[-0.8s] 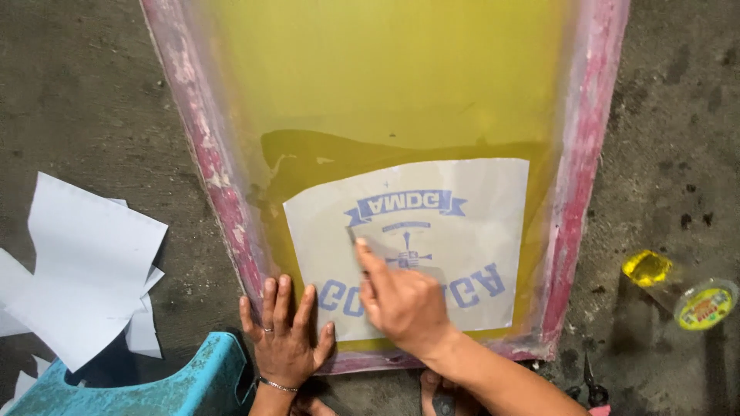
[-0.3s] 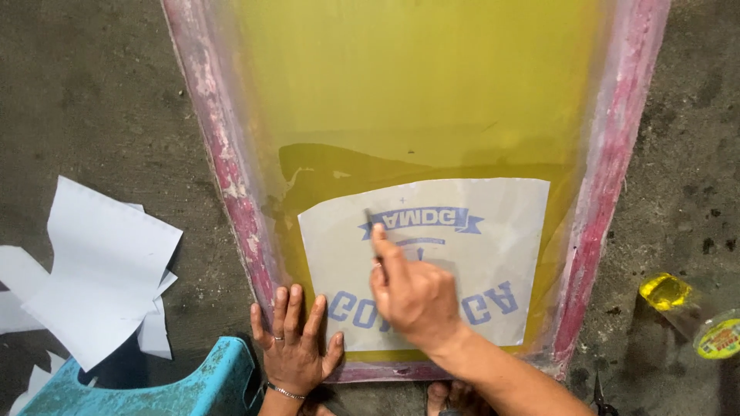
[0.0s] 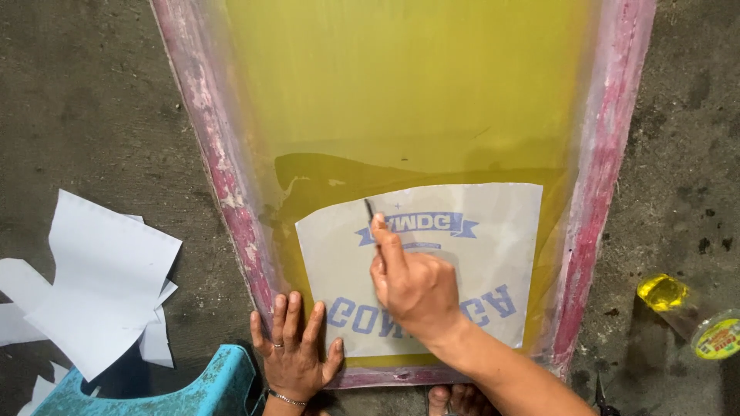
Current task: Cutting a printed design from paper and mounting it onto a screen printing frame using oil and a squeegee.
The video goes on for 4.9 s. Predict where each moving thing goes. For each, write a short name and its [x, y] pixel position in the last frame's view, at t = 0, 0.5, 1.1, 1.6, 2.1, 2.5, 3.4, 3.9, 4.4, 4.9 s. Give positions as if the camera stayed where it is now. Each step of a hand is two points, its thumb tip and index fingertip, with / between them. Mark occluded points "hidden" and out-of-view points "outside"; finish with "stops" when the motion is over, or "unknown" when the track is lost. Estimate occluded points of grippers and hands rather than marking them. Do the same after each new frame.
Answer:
thin black squeegee strip: [375, 226] [450, 244] [441, 246] [442, 249] [437, 239] [437, 238] [371, 236] [434, 235] [490, 236] [522, 241]
left hand: [339, 340]/[321, 305] [322, 236]/[273, 211] [318, 229]/[280, 219] [318, 229]/[306, 214] [314, 217]/[303, 225] [313, 217]/[304, 224] [316, 219]/[290, 213] stops
right hand: [385, 250]/[377, 222] [452, 248]/[465, 217] [442, 251]/[455, 220] [443, 252]/[454, 220] [440, 241]/[450, 208] [439, 240]/[450, 207] [384, 261]/[377, 229] [442, 237]/[440, 213] [499, 238]/[500, 220] [524, 244]/[534, 222]

